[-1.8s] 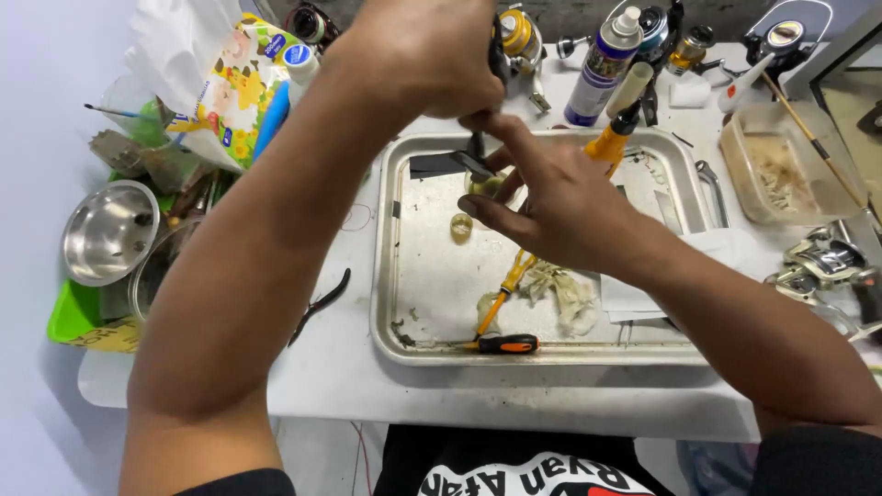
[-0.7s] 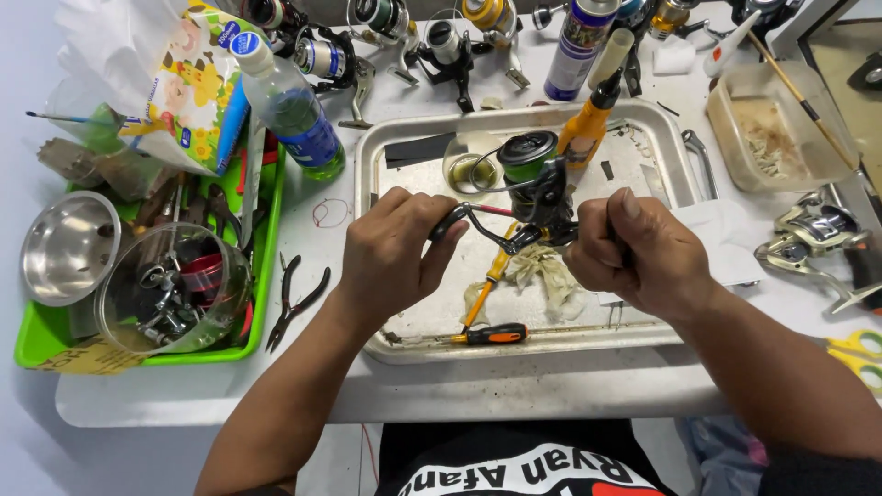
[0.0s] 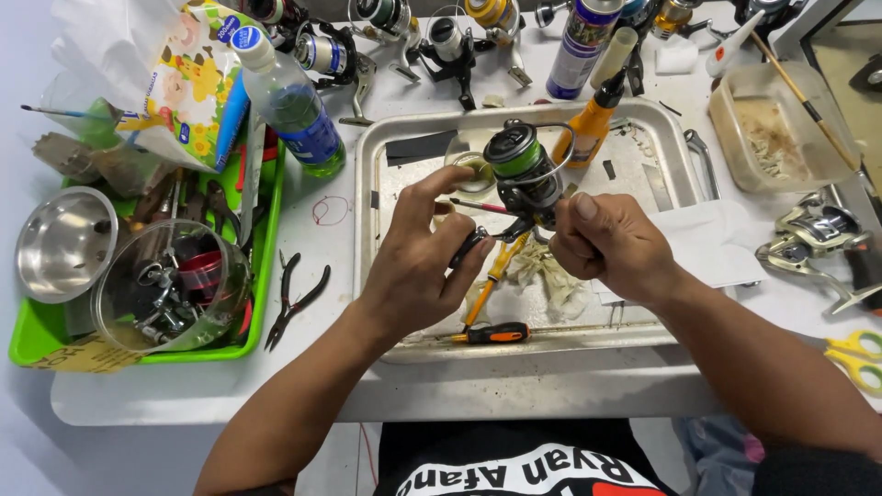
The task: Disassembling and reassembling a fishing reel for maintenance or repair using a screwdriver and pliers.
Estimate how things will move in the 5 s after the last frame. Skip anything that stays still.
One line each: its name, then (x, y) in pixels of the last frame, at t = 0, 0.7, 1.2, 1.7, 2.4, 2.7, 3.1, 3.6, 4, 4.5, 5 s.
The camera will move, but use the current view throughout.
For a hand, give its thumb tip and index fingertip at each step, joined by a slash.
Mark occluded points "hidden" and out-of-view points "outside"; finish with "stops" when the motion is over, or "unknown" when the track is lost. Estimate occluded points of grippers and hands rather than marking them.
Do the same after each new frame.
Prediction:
black spinning fishing reel: (531, 193) (526, 217) (523, 225) (517, 232) (523, 236) (527, 235) (526, 251) (521, 252) (521, 251) (518, 255) (523, 248)
reel spool with green line: (514, 153) (504, 175) (497, 193) (492, 211) (493, 216) (495, 219) (490, 240) (490, 239) (491, 237) (488, 244) (491, 236)
left hand: (487, 235)/(469, 237) (483, 331)/(477, 181) (474, 301)/(495, 193) (474, 313)/(489, 214) (477, 318)/(491, 204) (479, 336)/(493, 207) (478, 328)/(494, 230) (484, 322)/(484, 225) (497, 319)/(484, 227) (489, 324)/(480, 231) (522, 315)/(479, 222)
right hand: (585, 192)/(590, 256) (591, 215)/(601, 263) (572, 232)/(601, 271) (567, 235)/(601, 275) (575, 242)/(611, 279) (578, 243)/(617, 281) (580, 254)/(623, 288) (571, 254)/(615, 287) (570, 255)/(616, 282) (571, 253)/(614, 283) (567, 247)/(610, 282)

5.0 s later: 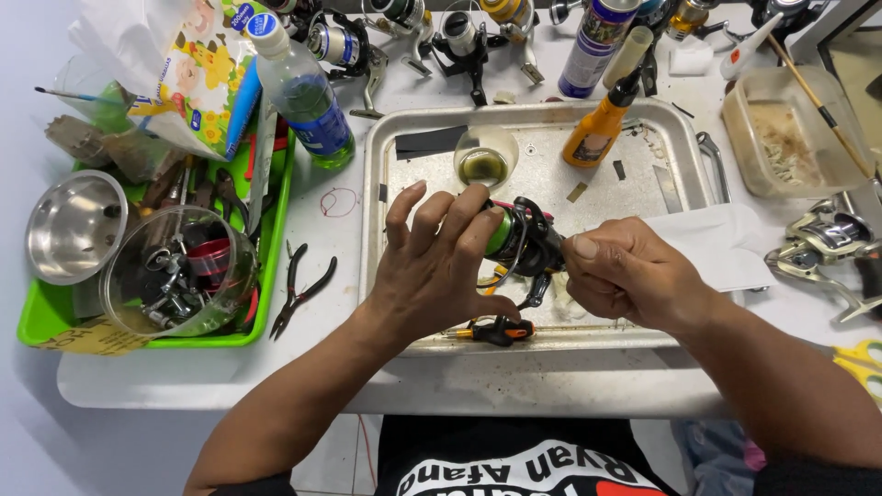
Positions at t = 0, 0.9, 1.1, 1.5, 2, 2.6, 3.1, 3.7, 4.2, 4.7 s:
black spinning fishing reel: (532, 245) (530, 247) (531, 246) (527, 247) (529, 252) (531, 245) (532, 242) (438, 199) (421, 195) (412, 185)
reel spool with green line: (500, 231) (505, 228) (506, 227) (504, 228) (503, 235) (507, 218) (503, 209) (474, 175) (456, 174) (446, 162)
left hand: (528, 312)/(489, 217) (535, 327)/(498, 207) (526, 330)/(498, 205) (533, 338)/(496, 206) (549, 340)/(496, 211) (512, 293)/(503, 199) (492, 286)/(467, 177) (477, 243)/(437, 139) (461, 234)/(426, 153) (447, 220)/(418, 151)
right hand: (577, 245)/(618, 282) (591, 215)/(620, 266) (586, 214)/(615, 266) (583, 214)/(610, 267) (574, 221)/(606, 271) (616, 213)/(636, 273) (625, 208)/(636, 277) (549, 232)/(512, 193) (517, 240)/(506, 219) (527, 269)/(512, 254)

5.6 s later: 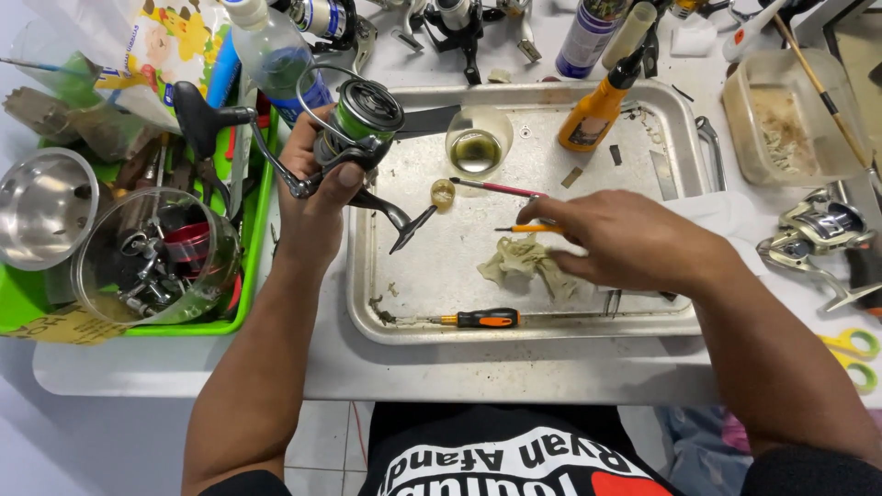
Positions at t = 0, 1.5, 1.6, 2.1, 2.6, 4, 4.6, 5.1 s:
black spinning fishing reel: (342, 149) (363, 154) (366, 157) (382, 170) (385, 177) (460, 222) stops
reel spool with green line: (365, 113) (391, 127) (394, 133) (415, 149) (420, 158) (499, 217) stops
yellow-handled screwdriver: (549, 227) (521, 252) (522, 257) (706, 127) (582, 171) (611, 200) stops
left hand: (358, 165)/(353, 115) (388, 178)/(381, 121) (390, 187)/(381, 128) (405, 204)/(388, 135) (416, 213)/(394, 141) (486, 270)/(466, 176) (484, 268)/(469, 180) (488, 268)/(472, 182)
right hand: (562, 253)/(530, 220) (525, 270)/(515, 256) (531, 274)/(520, 265) (683, 151)/(696, 126) (592, 195)/(588, 181) (523, 232)/(521, 209) (518, 221)/(518, 214) (521, 214)/(521, 210)

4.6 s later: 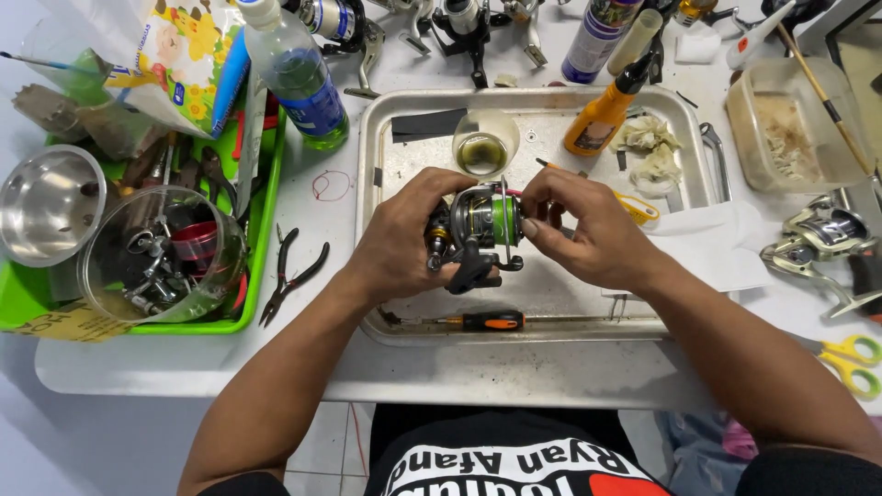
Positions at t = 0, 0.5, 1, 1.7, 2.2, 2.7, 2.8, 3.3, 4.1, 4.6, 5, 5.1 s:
left hand: (491, 269)/(476, 182) (494, 269)/(480, 183) (490, 263)/(474, 181) (491, 262)/(477, 180) (490, 255)/(472, 175) (494, 253)/(473, 173) stops
right hand: (525, 222)/(524, 216) (527, 216)/(527, 213) (524, 226)/(522, 216) (528, 216)/(524, 224) (530, 211)/(526, 217) (535, 203)/(528, 209) (528, 215)/(523, 214) (528, 214)/(522, 211) (526, 219)/(531, 212) (534, 200)/(522, 199) (531, 208)/(513, 202) (529, 211)/(513, 196)

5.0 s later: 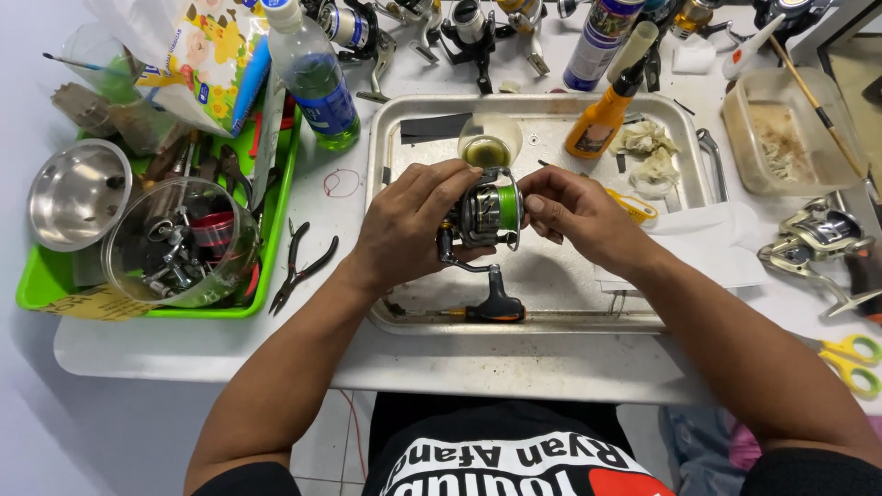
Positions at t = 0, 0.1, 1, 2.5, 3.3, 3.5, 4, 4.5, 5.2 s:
black spinning fishing reel: (475, 214) (475, 214) (476, 216) (476, 217) (466, 213) (434, 194) (450, 213) (483, 234) (403, 165)
reel spool with green line: (507, 207) (506, 208) (506, 209) (507, 210) (532, 199) (548, 184) (517, 235) stops
yellow-handled screwdriver: (620, 201) (620, 201) (620, 201) (620, 201) (620, 201) (620, 201) (620, 201) (620, 201) (581, 183)
left hand: (497, 244)/(483, 168) (498, 244)/(483, 169) (501, 246)/(481, 170) (501, 247)/(480, 171) (496, 244)/(472, 166) (475, 228)/(433, 144) (456, 266)/(471, 164) (478, 259)/(515, 206) (366, 143)/(421, 135)
right hand: (530, 201)/(514, 197) (529, 204)/(514, 191) (532, 208)/(528, 208) (529, 223)/(533, 200) (540, 213)/(545, 169) (574, 172)/(559, 154) (504, 255)/(509, 215) (538, 235)/(539, 198) (571, 189)/(578, 174)

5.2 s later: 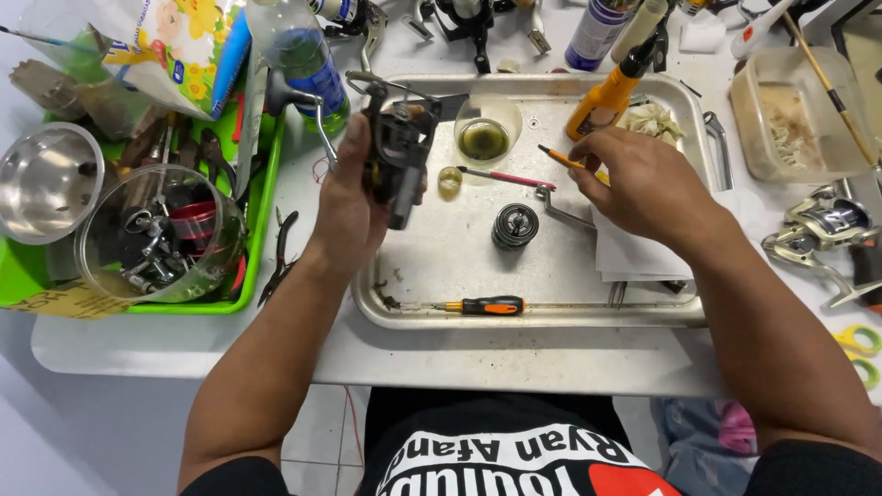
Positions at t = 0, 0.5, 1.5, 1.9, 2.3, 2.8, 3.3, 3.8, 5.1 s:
black spinning fishing reel: (397, 149) (405, 160) (371, 149) (363, 143) (373, 149) stops
yellow-handled screwdriver: (586, 168) (573, 165) (609, 182) stops
crumpled stained tissue: (653, 124) (653, 124) (653, 124) (653, 124) (653, 132) (758, 57) (728, 97) (694, 155) (709, 156)
white paper towel sheet: (645, 248) (645, 248) (649, 244) (821, 125) (797, 167) (762, 229) stops
orange bottle with black nozzle: (604, 102) (604, 102) (604, 102) (604, 102) (604, 102) (604, 102) (604, 102) (604, 102) (636, 14)
left hand: (356, 125)/(415, 116) (431, 186)/(413, 129) (396, 168)/(371, 133) (381, 165)/(354, 125) (397, 170)/(374, 134) (392, 169)/(371, 133) (389, 166)/(369, 131) (392, 167)/(369, 129) (393, 172)/(375, 133)
right hand: (574, 175)/(581, 159) (582, 172)/(608, 178) (644, 244)/(649, 243) (863, 95)/(875, 72) (653, 170)/(655, 101) (756, 70)/(775, 49) (749, 96)/(729, 89) (675, 139)/(689, 137) (619, 34)/outside

